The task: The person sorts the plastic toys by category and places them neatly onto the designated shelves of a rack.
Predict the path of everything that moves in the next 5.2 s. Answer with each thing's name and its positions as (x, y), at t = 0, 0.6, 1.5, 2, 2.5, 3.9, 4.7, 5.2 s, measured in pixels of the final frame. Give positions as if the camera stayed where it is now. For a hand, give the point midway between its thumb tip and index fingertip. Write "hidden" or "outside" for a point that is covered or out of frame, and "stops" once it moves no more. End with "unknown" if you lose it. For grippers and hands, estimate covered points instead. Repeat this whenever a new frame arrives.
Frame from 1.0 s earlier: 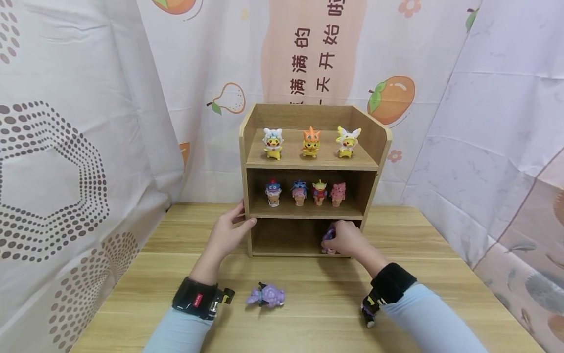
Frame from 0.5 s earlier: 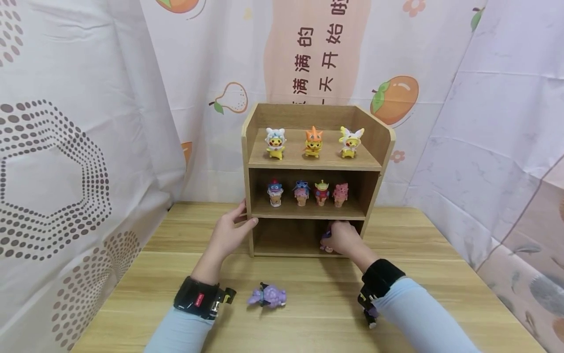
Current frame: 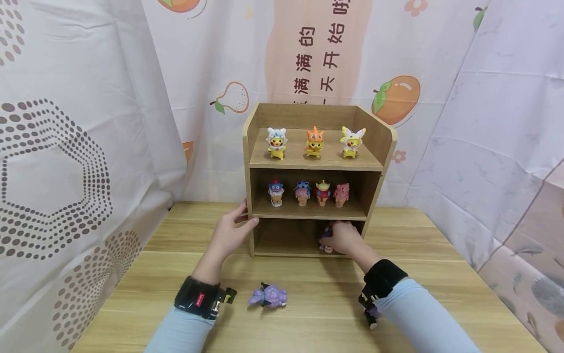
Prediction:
right hand: (331, 239) (335, 238) (336, 223) (340, 237) (345, 242) (373, 271) (377, 290) (380, 304)

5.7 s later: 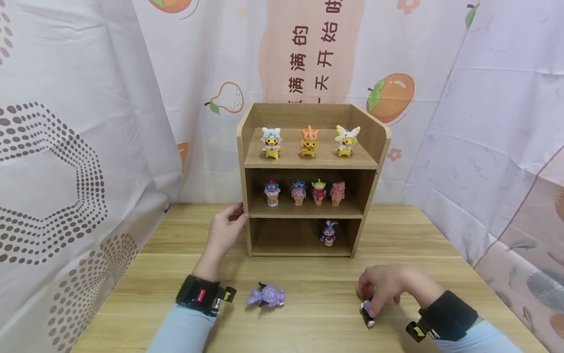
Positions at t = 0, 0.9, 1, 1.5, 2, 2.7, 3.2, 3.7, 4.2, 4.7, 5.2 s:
small black and purple figurine: (368, 312) (367, 312) (368, 312) (365, 305) (362, 286) (354, 260) (350, 255) (340, 247) (327, 243) (316, 244) (308, 245)
right hand: (377, 309) (377, 314) (377, 314) (375, 307) (368, 288) (358, 264) (354, 257) (345, 250) (331, 245) (318, 246) (311, 246)

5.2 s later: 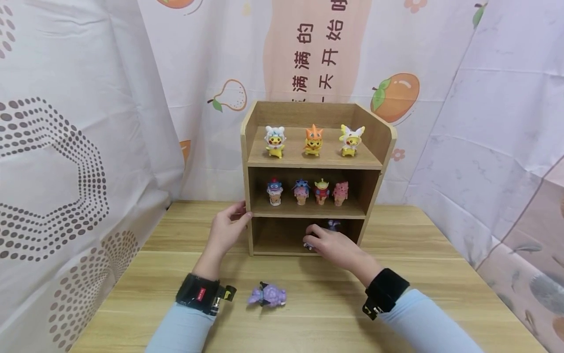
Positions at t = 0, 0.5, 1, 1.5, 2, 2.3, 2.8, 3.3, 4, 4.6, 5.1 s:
right hand: (313, 246) (310, 246) (312, 249) (312, 250) (318, 235) (318, 241) (313, 246) (311, 243) (310, 242) (318, 235) (341, 219)

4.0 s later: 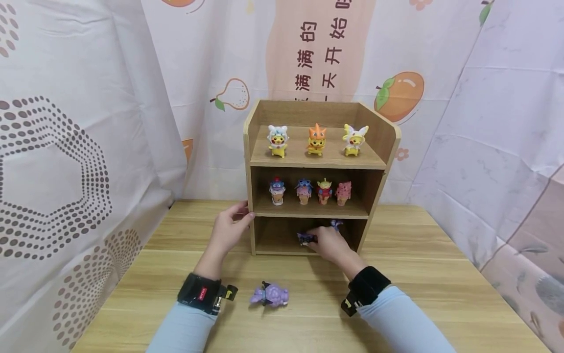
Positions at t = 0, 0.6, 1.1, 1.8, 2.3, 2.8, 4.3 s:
left hand: (256, 209) (255, 208) (252, 203) (282, 252) (284, 268) (282, 281) (279, 306)
right hand: (312, 242) (321, 235) (344, 219) (397, 195) (390, 193) (382, 197) (375, 202)

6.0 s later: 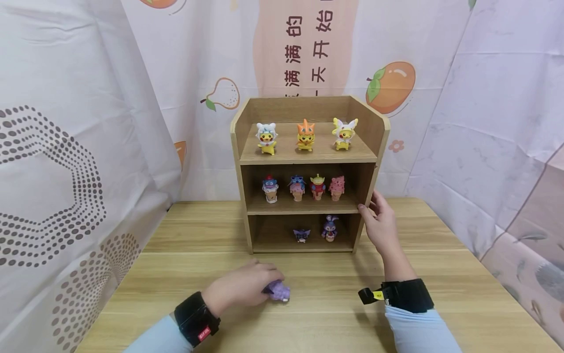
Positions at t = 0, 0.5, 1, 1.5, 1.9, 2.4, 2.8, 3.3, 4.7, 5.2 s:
lavender figurine with black wings: (277, 290) (278, 290) (278, 291) (278, 288) (278, 285) (280, 285) (282, 285) (282, 284) (279, 242) (280, 235)
left hand: (281, 292) (281, 294) (282, 298) (280, 292) (282, 289) (287, 291) (291, 290) (289, 292) (283, 244) (284, 238)

